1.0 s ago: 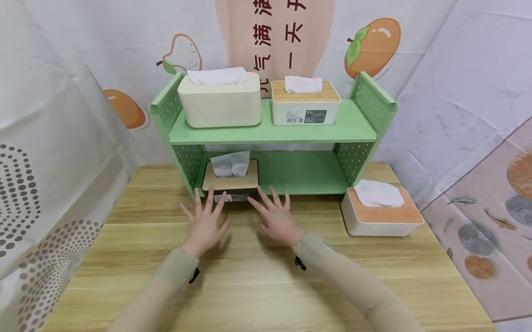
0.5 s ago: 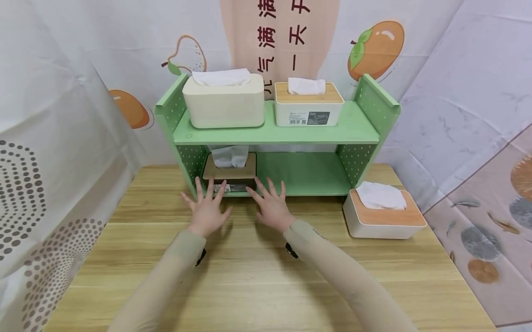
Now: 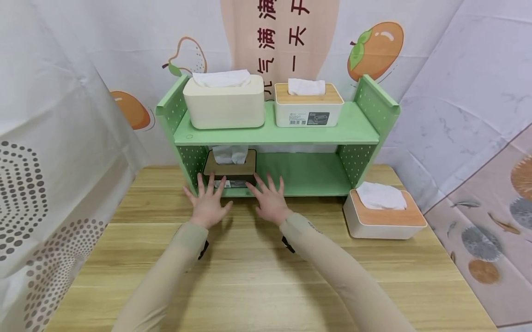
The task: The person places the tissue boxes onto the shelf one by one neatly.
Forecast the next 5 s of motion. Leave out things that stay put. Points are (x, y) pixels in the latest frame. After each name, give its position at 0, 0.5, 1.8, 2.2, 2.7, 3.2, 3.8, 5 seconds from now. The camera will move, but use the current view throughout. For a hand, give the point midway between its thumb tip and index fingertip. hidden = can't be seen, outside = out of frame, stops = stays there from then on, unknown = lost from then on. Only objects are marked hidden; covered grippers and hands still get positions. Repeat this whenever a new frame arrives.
white tissue box with orange lid: (385, 214) (385, 214) (385, 214) (385, 214) (385, 214) (384, 214) (373, 219) (340, 223)
left hand: (226, 190) (230, 191) (274, 210) (292, 207) (318, 211) unknown
right hand: (248, 196) (250, 197) (303, 206) (350, 197) (403, 197) (411, 203) (400, 209) (364, 217)

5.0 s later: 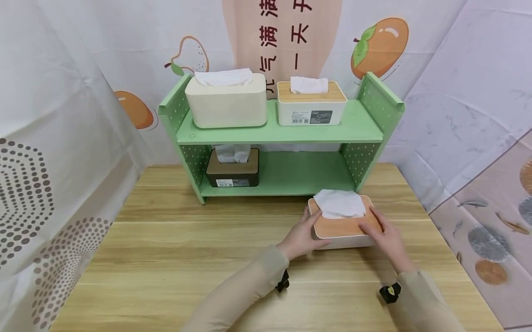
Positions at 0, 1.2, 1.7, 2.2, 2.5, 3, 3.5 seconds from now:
white tissue box with orange lid: (343, 222) (317, 217) (312, 197) (310, 186) (308, 182) (308, 177) (308, 176)
left hand: (326, 226) (295, 224) (287, 204) (286, 192) (285, 184) (283, 179) (293, 206)
right hand: (367, 216) (339, 222) (333, 202) (329, 191) (328, 184) (328, 182) (322, 205)

